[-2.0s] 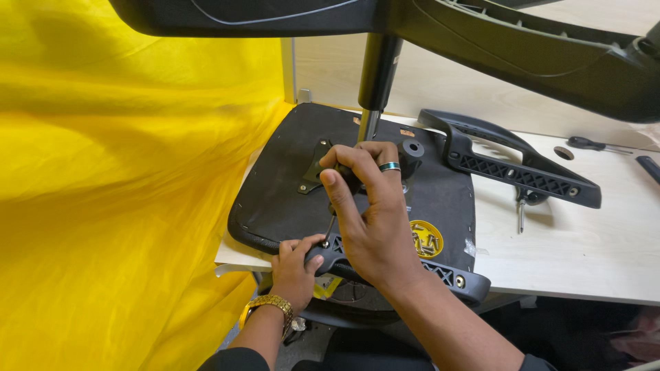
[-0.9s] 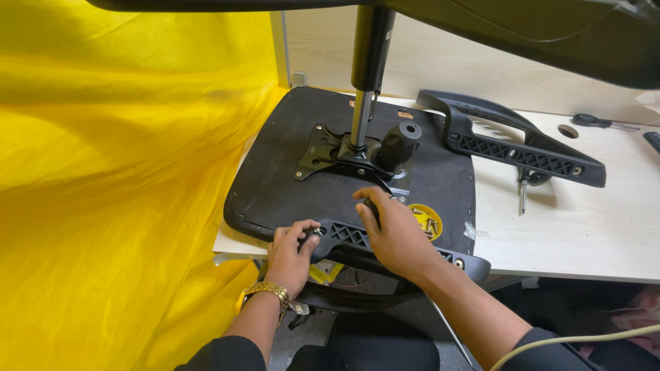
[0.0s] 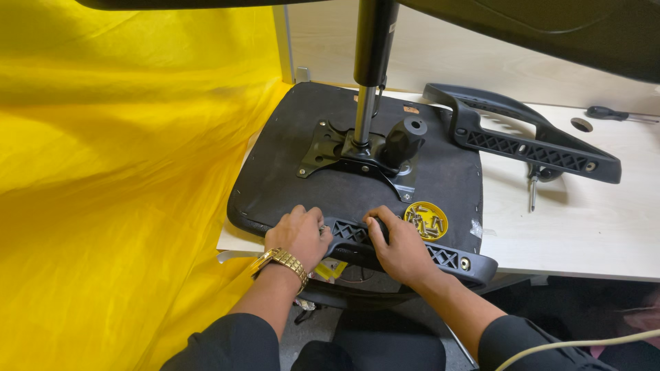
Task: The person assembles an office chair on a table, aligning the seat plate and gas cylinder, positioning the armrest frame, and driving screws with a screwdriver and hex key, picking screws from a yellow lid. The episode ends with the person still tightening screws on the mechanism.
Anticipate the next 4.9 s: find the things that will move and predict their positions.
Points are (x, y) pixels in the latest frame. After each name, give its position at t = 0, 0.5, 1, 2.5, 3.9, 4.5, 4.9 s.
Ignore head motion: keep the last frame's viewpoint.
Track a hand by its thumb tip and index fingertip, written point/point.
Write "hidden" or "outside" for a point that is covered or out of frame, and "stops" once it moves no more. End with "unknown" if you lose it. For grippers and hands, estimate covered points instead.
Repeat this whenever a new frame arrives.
left hand: (329, 230)/(318, 226) (331, 227)/(318, 222) (331, 235)/(328, 226) (224, 199)/(250, 192) (326, 229)/(323, 228) (327, 231)/(324, 226) (325, 218)/(312, 223)

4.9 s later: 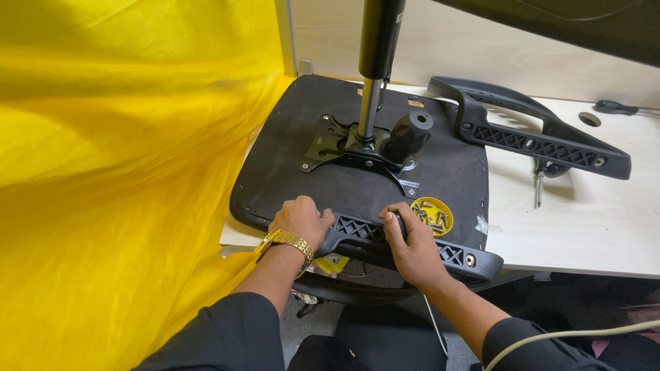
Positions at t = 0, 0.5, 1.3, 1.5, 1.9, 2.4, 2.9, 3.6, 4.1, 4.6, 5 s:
large black-handled screwdriver: (417, 266) (415, 263) (416, 264) (416, 264) (429, 273) (440, 269) (440, 264) (446, 266) stops
small silver screw: hidden hidden (374, 225) (376, 225) (404, 222) (424, 217) hidden hidden hidden hidden hidden
left hand: (330, 213)/(317, 218) (358, 208)/(349, 223) (368, 212)/(359, 228) (367, 212)/(359, 231) (369, 221)/(357, 231) (368, 224)/(357, 234) (368, 225)/(357, 238) (370, 226)/(359, 238) (374, 268)/(363, 235) (355, 263)/(343, 204) (338, 256)/(343, 212)
right hand: (386, 217)/(380, 219) (372, 231)/(378, 224) (380, 227)/(380, 231) (381, 226)/(381, 229) (412, 227)/(412, 227) (430, 218)/(435, 220) (432, 216)/(436, 220) (436, 218)/(443, 215) (428, 219)/(436, 239) (427, 220)/(436, 239) (413, 228)/(426, 230)

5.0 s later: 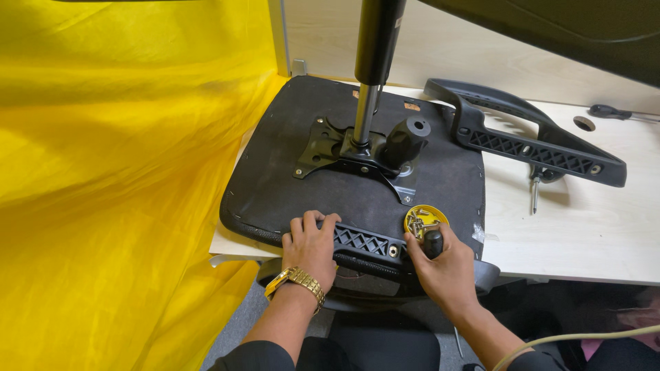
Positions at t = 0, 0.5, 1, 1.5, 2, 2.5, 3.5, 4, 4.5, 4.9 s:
large black-handled screwdriver: (441, 278) (435, 275) (424, 276) (422, 279) (415, 287) (417, 311) (436, 354) (465, 359) outside (574, 363)
black plastic armrest frame: (378, 268) (377, 269) (374, 277) (368, 287) (368, 335) (370, 367) outside outside outside outside
left hand: (331, 264)/(337, 219) (328, 267)/(337, 225) (329, 273)/(333, 234) (329, 283)/(324, 245) (319, 324)/(319, 286) (307, 349)/(307, 302) outside/(294, 368) outside outside outside
right hand: (408, 236)/(421, 238) (392, 257)/(405, 243) (383, 267)/(395, 248) (380, 274)/(399, 262) (383, 289)/(409, 293) (384, 344)/(398, 323) outside outside outside outside/(502, 370)

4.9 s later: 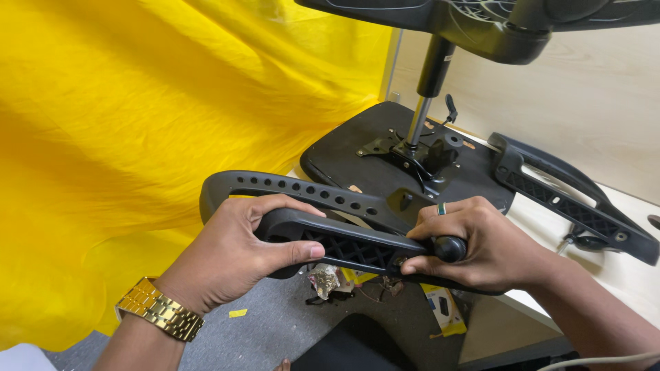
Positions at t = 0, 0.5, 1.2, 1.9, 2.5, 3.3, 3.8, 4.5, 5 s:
large black-handled screwdriver: (454, 249) (508, 260) (560, 264) (643, 271) outside outside outside (655, 222) (628, 215)
black plastic armrest frame: (351, 222) (383, 207) (409, 190) (470, 200) (553, 200) (568, 161) (573, 160) (565, 182) (550, 181)
left hand: (326, 253)/(329, 222) (375, 250)/(380, 220) (398, 223)/(401, 200) (497, 248)/(489, 218) (587, 247)/(575, 218) (585, 187)/(586, 167) (579, 176)/(575, 162) (556, 188)/(549, 178) (532, 180)/(523, 157)
right hand: (408, 273)/(407, 247) (452, 272)/(456, 253) (475, 263)/(489, 244) (547, 277)/(561, 258) (635, 270)/(648, 248) (624, 224)/(641, 206) (617, 205)/(627, 191) (591, 218)/(593, 208) (570, 209)/(570, 200)

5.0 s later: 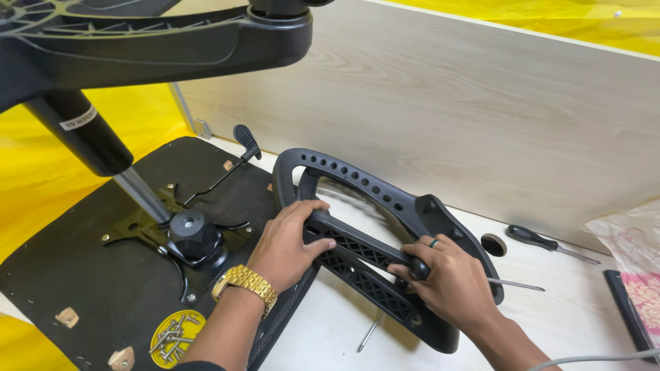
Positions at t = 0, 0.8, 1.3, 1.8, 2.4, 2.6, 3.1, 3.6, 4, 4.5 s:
large black-handled screwdriver: (462, 276) (411, 298) (388, 319) (354, 331) (269, 338) (225, 324) (176, 260) (179, 261) (182, 260) (157, 261)
black plastic armrest frame: (382, 225) (371, 215) stops
yellow lid holding screws: (178, 339) (178, 339) (178, 339) (178, 339) (175, 322) (149, 319) (141, 320) (133, 322) stops
left hand: (331, 244)/(324, 207) (263, 318)/(249, 295) (228, 365)/(178, 326) (222, 342)/(144, 298) (201, 342)/(153, 290) (175, 336)/(125, 290) (174, 324)/(156, 281) (222, 336)/(195, 290) (225, 339)/(195, 289) (227, 335)/(200, 285)
right hand: (392, 271)/(405, 250) (346, 275)/(359, 243) (303, 321)/(316, 294) (260, 337)/(281, 316) (198, 331)/(223, 299) (186, 297)/(206, 252) (167, 230)/(192, 211) (177, 248)/(193, 220) (183, 253)/(198, 229) (149, 259)/(159, 212)

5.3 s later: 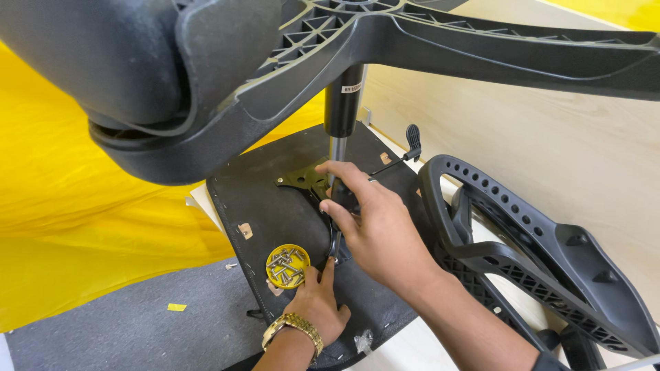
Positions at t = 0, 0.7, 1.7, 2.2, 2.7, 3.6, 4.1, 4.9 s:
large black-handled screwdriver: (341, 211) (346, 219) (363, 212) (360, 212) stops
right hand: (326, 206)/(325, 170) (329, 201)/(337, 182) (351, 204)/(349, 171) (343, 204)/(342, 168) (335, 210)/(338, 180) (348, 203)/(338, 182) (347, 198)/(343, 176) (340, 203)/(344, 169)

